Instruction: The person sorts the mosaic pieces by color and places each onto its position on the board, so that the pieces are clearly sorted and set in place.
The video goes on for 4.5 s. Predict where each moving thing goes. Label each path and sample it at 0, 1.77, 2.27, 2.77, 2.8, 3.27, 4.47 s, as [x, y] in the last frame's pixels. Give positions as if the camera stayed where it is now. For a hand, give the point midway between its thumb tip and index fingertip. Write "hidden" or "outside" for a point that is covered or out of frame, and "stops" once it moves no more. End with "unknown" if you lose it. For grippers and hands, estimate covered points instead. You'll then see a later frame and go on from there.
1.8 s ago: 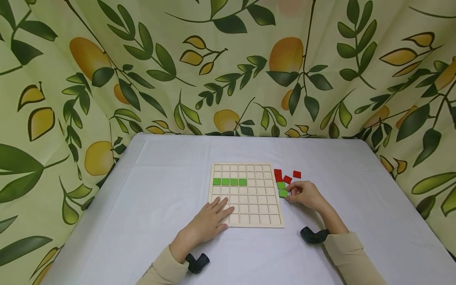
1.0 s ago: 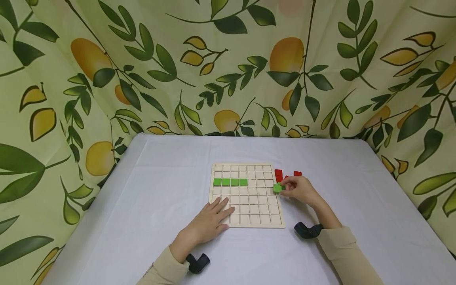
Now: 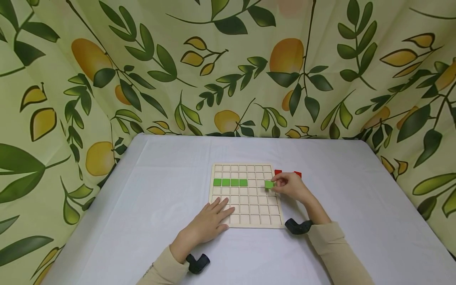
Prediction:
green square tile: [269, 184] [255, 183] stops
right hand: [275, 187] [260, 185] [258, 185] [257, 185] [257, 185] [259, 184] [283, 191]

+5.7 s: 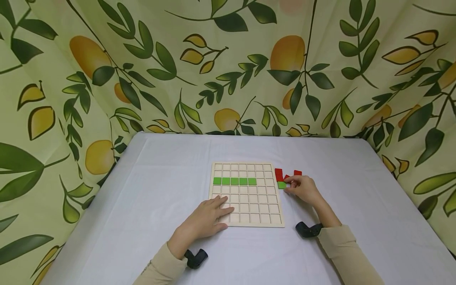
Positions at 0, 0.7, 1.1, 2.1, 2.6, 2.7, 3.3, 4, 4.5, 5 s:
green square tile: [281, 185] [282, 186] [282, 186] [278, 183] [274, 182] [272, 182] [266, 182] [262, 182] stops
right hand: [288, 187] [289, 189] [289, 189] [285, 186] [281, 185] [280, 185] [272, 185] [268, 184] stops

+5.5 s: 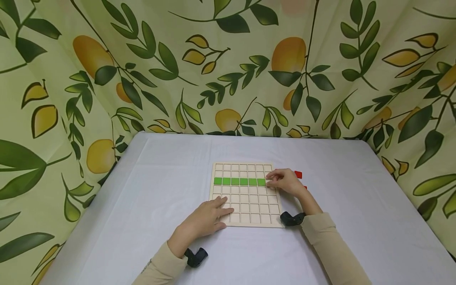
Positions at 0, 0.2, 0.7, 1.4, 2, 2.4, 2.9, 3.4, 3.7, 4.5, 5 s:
right hand: [270, 183] [275, 182] [286, 178] [297, 175] [303, 174] [304, 174] [305, 175] [305, 176] [305, 176] [303, 175] [300, 176]

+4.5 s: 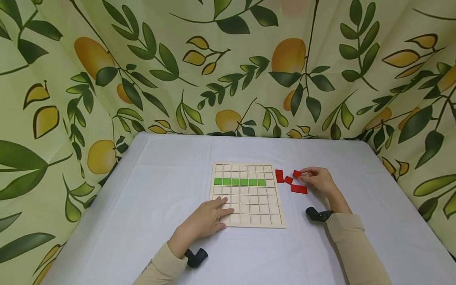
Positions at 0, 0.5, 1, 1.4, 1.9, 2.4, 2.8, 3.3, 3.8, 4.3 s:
red square tile: [296, 174] [294, 175] [290, 175] [287, 176] [284, 178] [278, 180] [274, 182] [267, 184] [262, 186] [256, 187]
right hand: [303, 175] [300, 177] [297, 177] [294, 178] [290, 180] [284, 182] [281, 184] [274, 187] [268, 189] [262, 190]

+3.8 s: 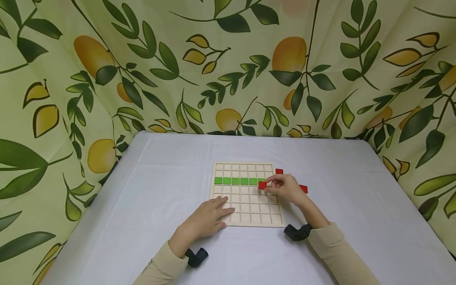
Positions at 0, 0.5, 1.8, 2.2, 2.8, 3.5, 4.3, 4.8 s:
red square tile: [262, 185] [257, 187] [244, 188] [239, 188] [231, 188] [225, 188] [219, 188] [218, 188]
right hand: [268, 188] [262, 189] [249, 191] [244, 192] [235, 191] [229, 191] [223, 189] [221, 189]

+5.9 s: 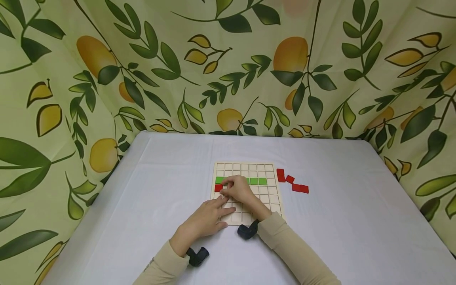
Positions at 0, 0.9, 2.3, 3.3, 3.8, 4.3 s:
right hand: [222, 190] [223, 189] [234, 191] [251, 195] [261, 193] [274, 189]

